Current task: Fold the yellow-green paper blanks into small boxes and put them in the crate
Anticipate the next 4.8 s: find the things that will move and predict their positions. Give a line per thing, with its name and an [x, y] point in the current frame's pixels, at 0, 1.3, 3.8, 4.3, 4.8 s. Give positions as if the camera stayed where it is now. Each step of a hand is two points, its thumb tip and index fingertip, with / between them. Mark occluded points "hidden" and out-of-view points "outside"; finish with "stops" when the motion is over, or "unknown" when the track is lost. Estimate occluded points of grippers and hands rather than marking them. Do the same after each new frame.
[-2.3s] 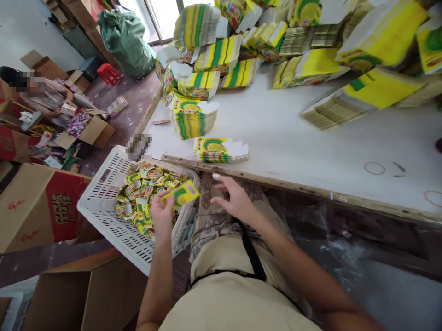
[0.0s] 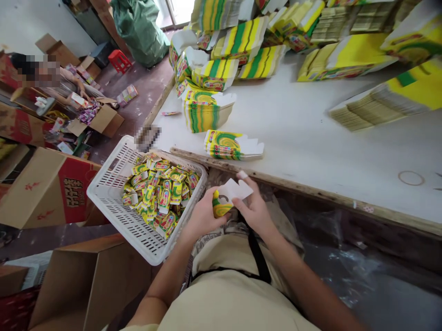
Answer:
yellow-green paper box: [225, 198] [217, 193] hidden hidden hidden
left hand: [230, 214]/[223, 188] [210, 191]/[200, 183] unknown
right hand: [232, 198]/[233, 179] [232, 200]/[223, 191] [229, 176]/[225, 172] [241, 150]/[239, 140] [234, 152]/[235, 139]

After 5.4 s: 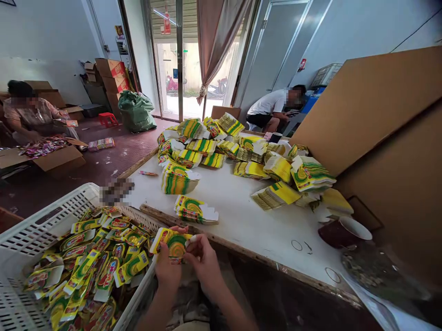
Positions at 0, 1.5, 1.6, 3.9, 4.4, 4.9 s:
yellow-green paper box: [174, 244] [182, 244] [187, 239] [191, 265] [190, 268] [182, 261]
left hand: [163, 240]/[175, 230] [164, 243]/[177, 234] [174, 239]/[181, 236] [186, 262]/[180, 254] [187, 261]/[180, 254] [173, 253]/[171, 250]
right hand: [181, 254]/[190, 247] [186, 258]/[185, 247] [191, 251]/[189, 248] unknown

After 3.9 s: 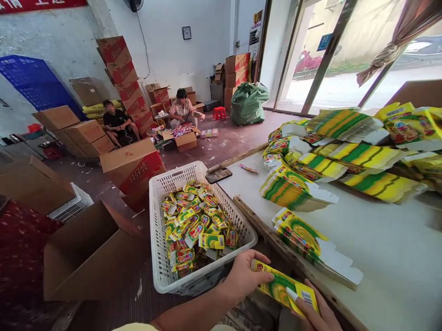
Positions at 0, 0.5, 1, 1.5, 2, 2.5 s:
yellow-green paper box: [285, 289] [284, 291] [274, 275] hidden hidden hidden
yellow-green paper box: [309, 238] [309, 238] [309, 238] [309, 238] [305, 232] [265, 260]
left hand: [278, 280]/[269, 264] [280, 280]/[270, 265] [264, 258]/[260, 252] [240, 252]/[239, 241] [251, 267]/[250, 254] [276, 270]/[281, 256]

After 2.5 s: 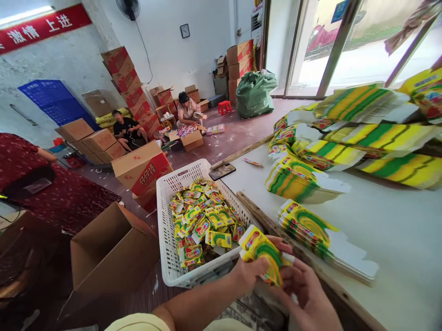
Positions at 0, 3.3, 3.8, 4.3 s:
yellow-green paper box: [264, 255] [320, 327] outside [291, 295]
left hand: [271, 263]/[280, 250] outside/[300, 280] outside/[309, 295] [285, 285]/[271, 255]

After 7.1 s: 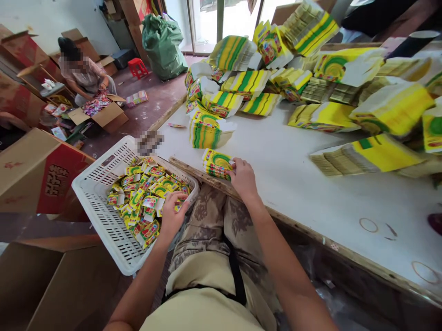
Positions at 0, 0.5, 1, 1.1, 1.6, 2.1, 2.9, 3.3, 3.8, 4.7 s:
yellow-green paper box: [221, 163] [189, 200] [203, 203] [203, 209] [211, 217] [224, 226] [210, 216] [211, 214] [209, 215] hidden
left hand: [188, 201]/[188, 198] [179, 195]/[200, 192] [195, 203]/[201, 200] [200, 201]/[202, 203] [218, 237]/[215, 206] [225, 242]/[223, 215] [203, 211]/[198, 207] [207, 211]/[202, 205] [205, 211]/[202, 205] [199, 211]/[198, 205]
right hand: [229, 170]/[229, 162] [200, 213]/[207, 202] [205, 217]/[207, 212] [209, 215]/[209, 216] [219, 228]/[219, 212] [221, 219]/[218, 206] [222, 223]/[217, 214] [222, 223]/[218, 216] [219, 218]/[223, 202] [229, 172]/[233, 163]

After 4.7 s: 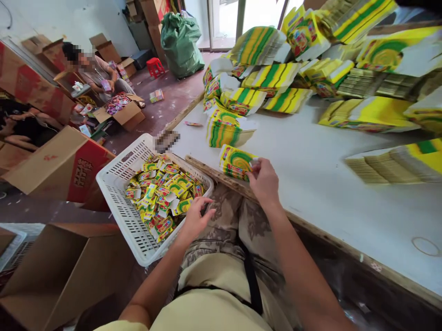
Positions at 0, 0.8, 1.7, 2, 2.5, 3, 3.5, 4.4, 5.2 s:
yellow-green paper box: [240, 161] [219, 205] [236, 222] [235, 224] [222, 213] [223, 209] [217, 206] hidden hidden
yellow-green paper box: hidden [244, 164] [244, 164] [244, 164] [244, 164] [244, 164] [244, 164] [240, 161] [200, 200]
left hand: [214, 210]/[213, 203] [209, 201]/[215, 200] [238, 242]/[234, 207] [233, 240]/[235, 218] [218, 209]/[209, 199] [219, 204]/[210, 195] [212, 202]/[206, 195] [173, 192]/[169, 186] [196, 189]/[204, 193]
right hand: [248, 171]/[252, 162] [217, 221]/[220, 210] [235, 217]/[229, 205] [233, 221]/[231, 203] [237, 220]/[240, 200] [235, 224]/[228, 214] [225, 217]/[223, 201] [245, 172]/[247, 162] [205, 222]/[210, 205]

